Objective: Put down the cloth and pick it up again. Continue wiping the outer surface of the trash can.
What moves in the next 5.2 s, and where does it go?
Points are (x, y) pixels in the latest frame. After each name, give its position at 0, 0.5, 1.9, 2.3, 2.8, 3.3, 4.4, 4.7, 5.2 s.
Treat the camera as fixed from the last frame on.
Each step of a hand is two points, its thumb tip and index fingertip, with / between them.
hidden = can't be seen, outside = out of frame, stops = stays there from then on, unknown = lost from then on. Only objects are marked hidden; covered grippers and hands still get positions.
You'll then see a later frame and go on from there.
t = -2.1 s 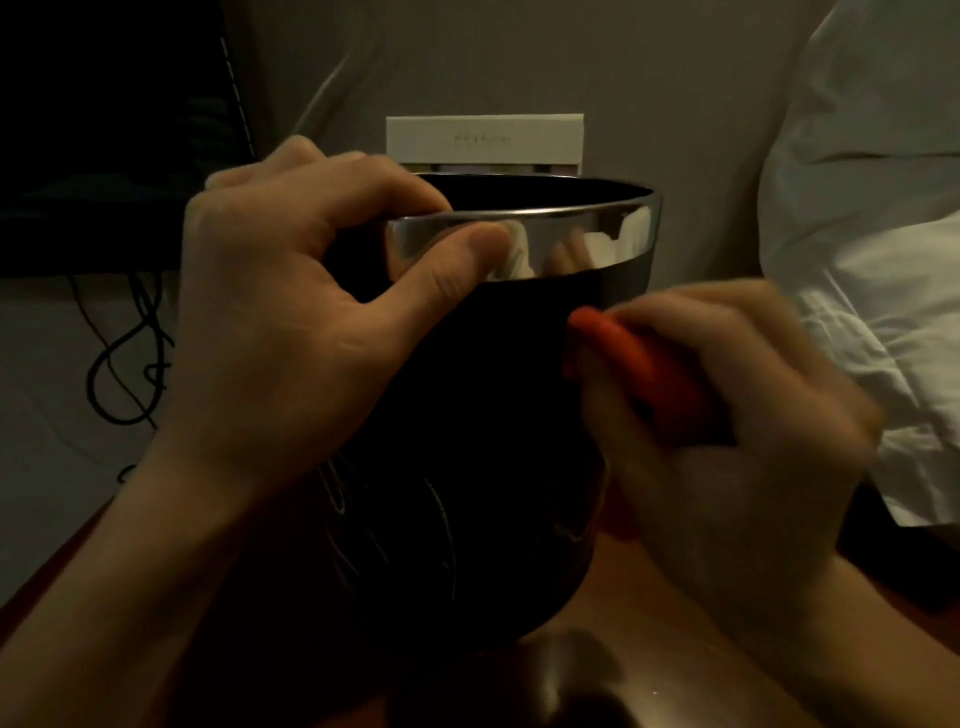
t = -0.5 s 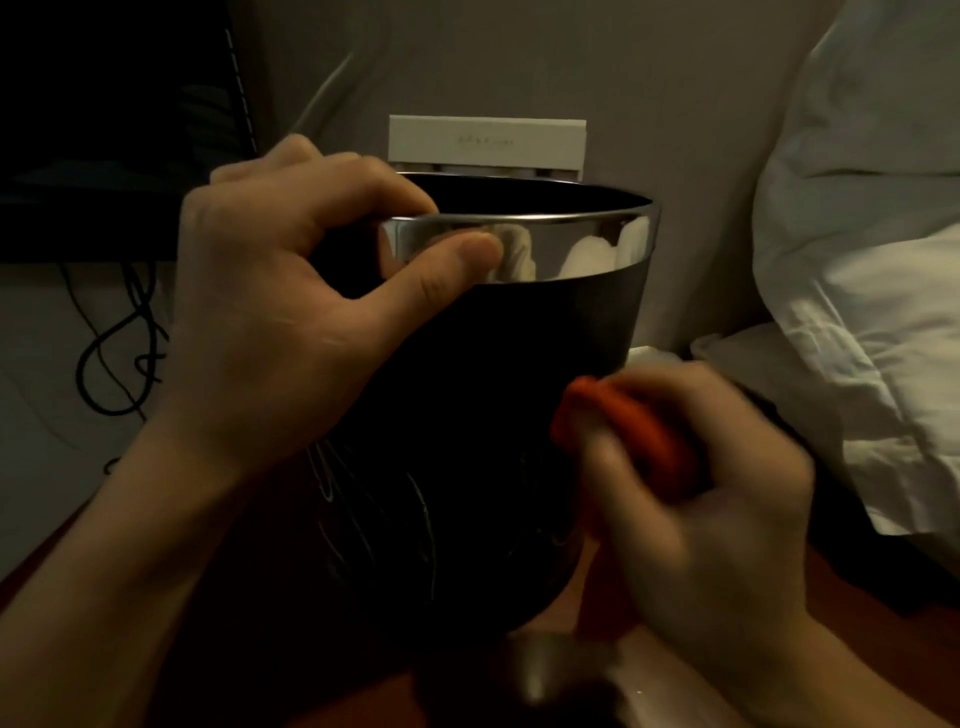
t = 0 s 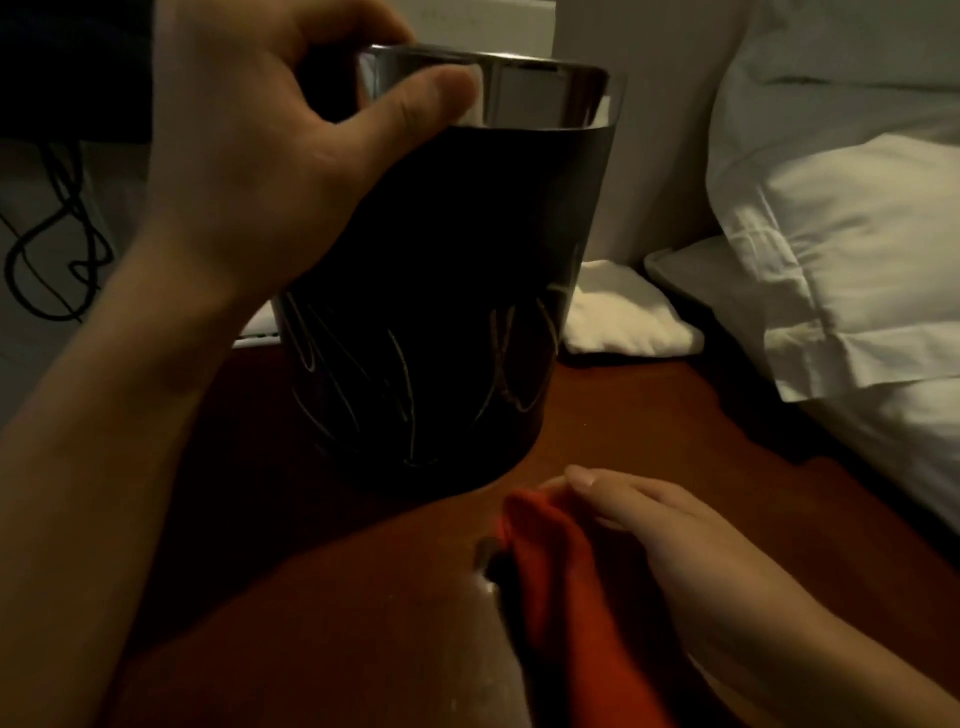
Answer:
red cloth: (573, 608) (538, 592) (500, 545) (541, 612) (506, 614) (494, 584) (499, 584) (503, 593) (718, 300)
right hand: (557, 471)/(517, 511) (549, 507)/(555, 457) (491, 544)/(499, 491) (539, 499)/(516, 484) (567, 474)/(574, 455) (528, 538)/(532, 520) (469, 590)/(473, 528) (518, 563)/(490, 480) (596, 339)/(597, 284)

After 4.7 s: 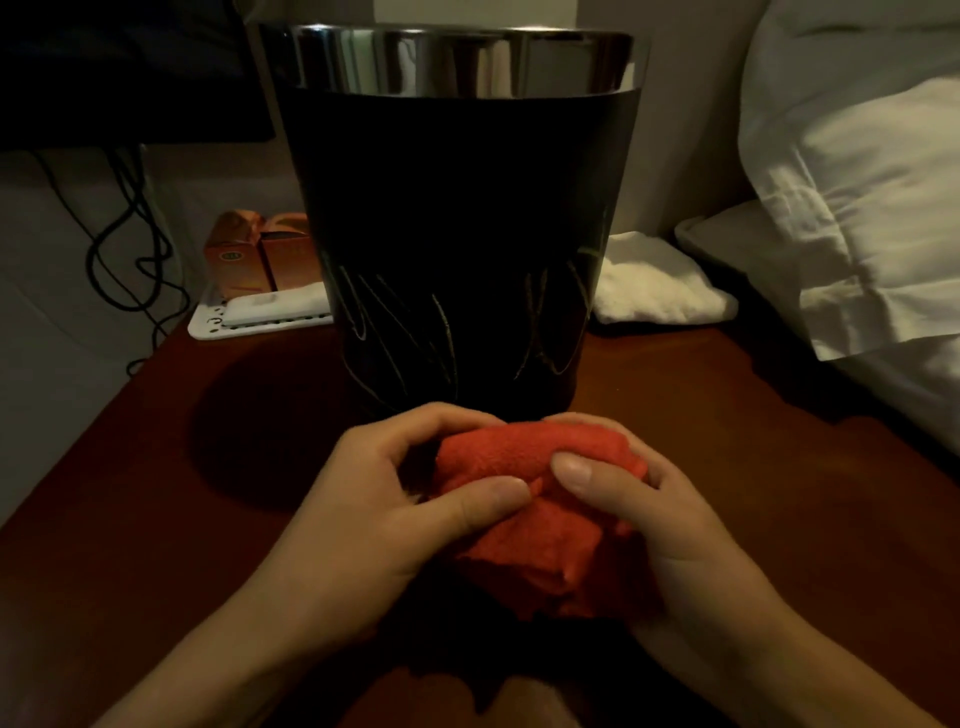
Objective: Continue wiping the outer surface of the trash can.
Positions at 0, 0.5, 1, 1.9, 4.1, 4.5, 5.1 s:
red cloth: (547, 510) (720, 250) (710, 162) (609, 273) (535, 366) (604, 306) (555, 364)
black trash can with chrome rim: (462, 233) (462, 233) (469, 243) (472, 229) (469, 233) (460, 233) (481, 235)
left hand: (537, 502)/(534, 443) (611, 285)/(636, 170) (549, 34)/(508, 47) (527, 23)/(488, 11) (507, 24)/(466, 19) outside/(451, 34) (492, 20)/(426, 33)
right hand: (560, 487)/(530, 427) (625, 277)/(626, 233) (648, 125)/(661, 137) (555, 254)/(577, 230) (527, 319)/(523, 291) (564, 286)/(564, 266) (535, 333)/(540, 284)

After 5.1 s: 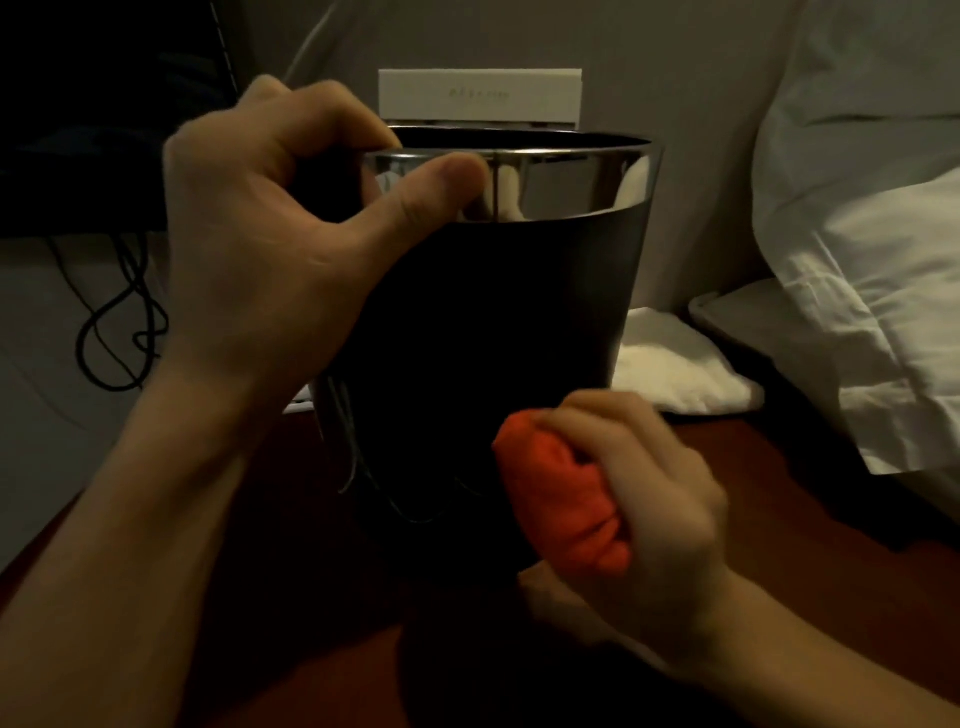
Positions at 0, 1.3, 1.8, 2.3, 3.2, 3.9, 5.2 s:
red cloth: (561, 495) (652, 425) (567, 466) (538, 507) (703, 353) (571, 481) (535, 571)
black trash can with chrome rim: (473, 353) (460, 353) (458, 351) (461, 341) (458, 344) (461, 348) (443, 353)
left hand: (477, 141)/(407, 149) (563, 190)/(490, 147) (522, 167)/(441, 138) (521, 160)/(442, 138) (562, 176)/(491, 146) (511, 163)/(445, 147) (507, 156)/(444, 158)
right hand: (537, 454)/(542, 399) (587, 405)/(615, 377) (550, 429)/(540, 405) (530, 458)/(525, 432) (660, 337)/(673, 319) (526, 453)/(546, 438) (521, 517)/(514, 491)

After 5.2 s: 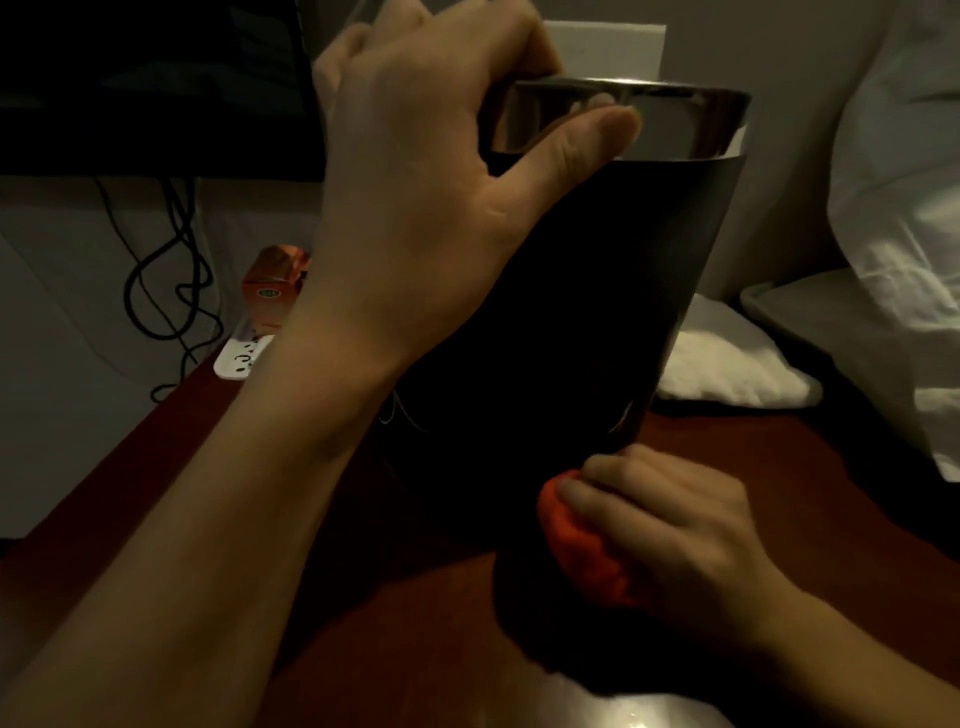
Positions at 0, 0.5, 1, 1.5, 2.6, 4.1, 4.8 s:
red cloth: (588, 548) (675, 461) (635, 523) (575, 467) (707, 394) (607, 481) (644, 485)
black trash can with chrome rim: (533, 312) (545, 311) (549, 311) (552, 309) (559, 310) (540, 308) (528, 304)
left hand: (641, 91)/(559, 94) (623, 102)/(539, 96) (720, 159)/(611, 95) (618, 105)/(515, 72) (613, 112)/(517, 105) (643, 159)/(539, 94) (625, 151)/(527, 87)
right hand: (576, 493)/(569, 466) (635, 425)/(645, 397) (597, 481)/(606, 448) (563, 419)/(571, 386) (669, 367)/(681, 357) (585, 448)/(582, 418) (607, 461)/(615, 442)

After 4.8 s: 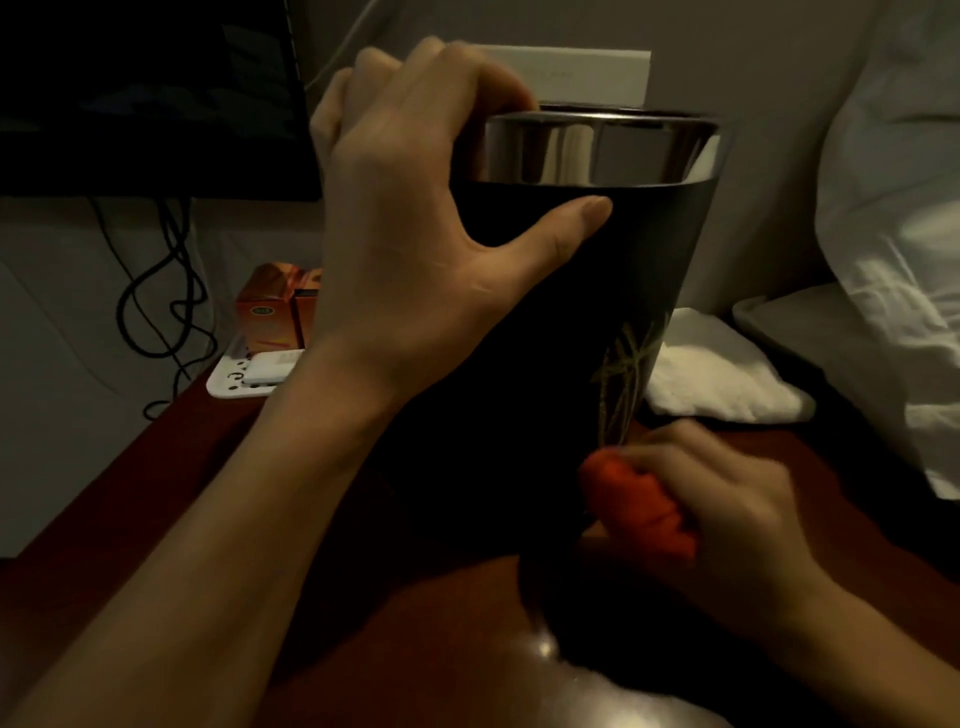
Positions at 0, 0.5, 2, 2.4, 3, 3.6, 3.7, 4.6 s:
red cloth: (638, 507) (660, 482) (707, 351) (683, 359) (767, 359) (616, 496) (707, 394) (775, 367)
black trash can with chrome rim: (518, 330) (527, 326) (542, 328) (530, 322) (542, 334) (563, 325) (563, 327) (554, 334)
left hand: (610, 183)/(514, 119) (601, 158)/(497, 123) (607, 156)/(511, 110) (601, 153)/(509, 113) (728, 188)/(626, 142) (667, 173)/(567, 110) (664, 172)/(563, 116) (606, 123)/(549, 131)
right hand: (600, 483)/(609, 462) (626, 480)/(641, 453) (647, 352)/(686, 334) (633, 342)/(664, 308) (685, 355)/(745, 310) (602, 464)/(604, 420) (650, 380)/(677, 359) (365, 639)/(359, 597)

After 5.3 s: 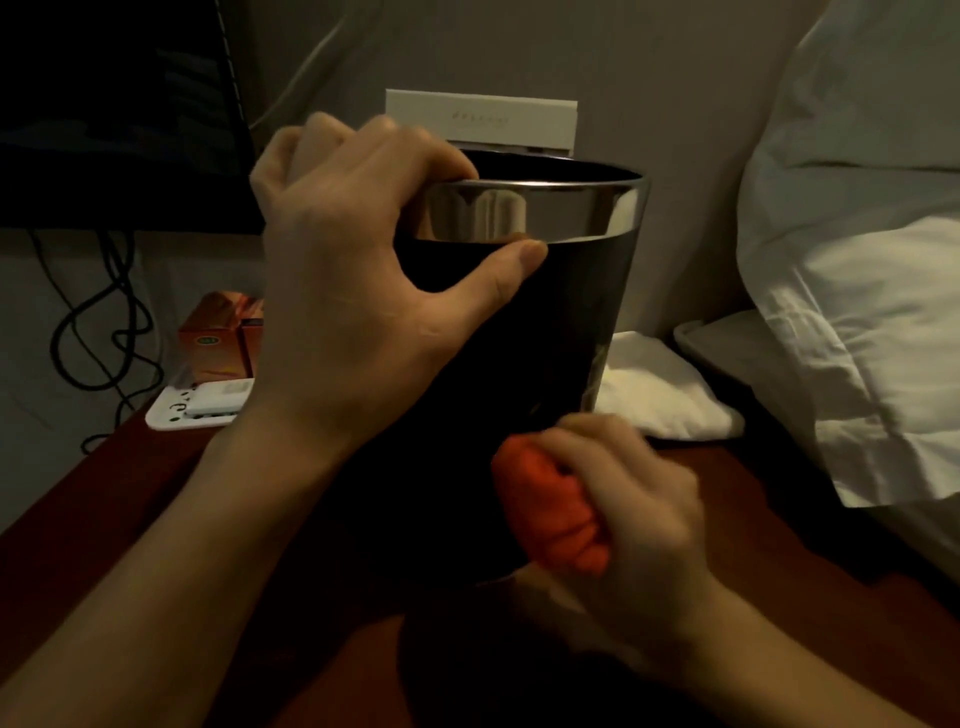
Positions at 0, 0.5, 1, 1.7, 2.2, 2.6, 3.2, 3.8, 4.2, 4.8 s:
red cloth: (549, 504) (597, 436) (470, 580) (522, 581) (560, 548) (570, 550) (598, 560) (590, 461) (625, 388) (574, 469)
left hand: (546, 223)/(469, 189) (552, 216)/(474, 182) (550, 218)/(473, 179) (552, 218)/(471, 184) (545, 217)/(468, 184) (544, 225)/(468, 186) (468, 158)/(430, 170) (553, 214)/(485, 184) stops
right hand: (540, 479)/(539, 429) (555, 428)/(576, 381) (471, 521)/(465, 491) (512, 537)/(508, 511) (537, 508)/(540, 476) (550, 507)/(550, 491) (537, 546)/(561, 493) (553, 430)/(582, 404) (579, 371)/(603, 356) (537, 440)/(555, 421)

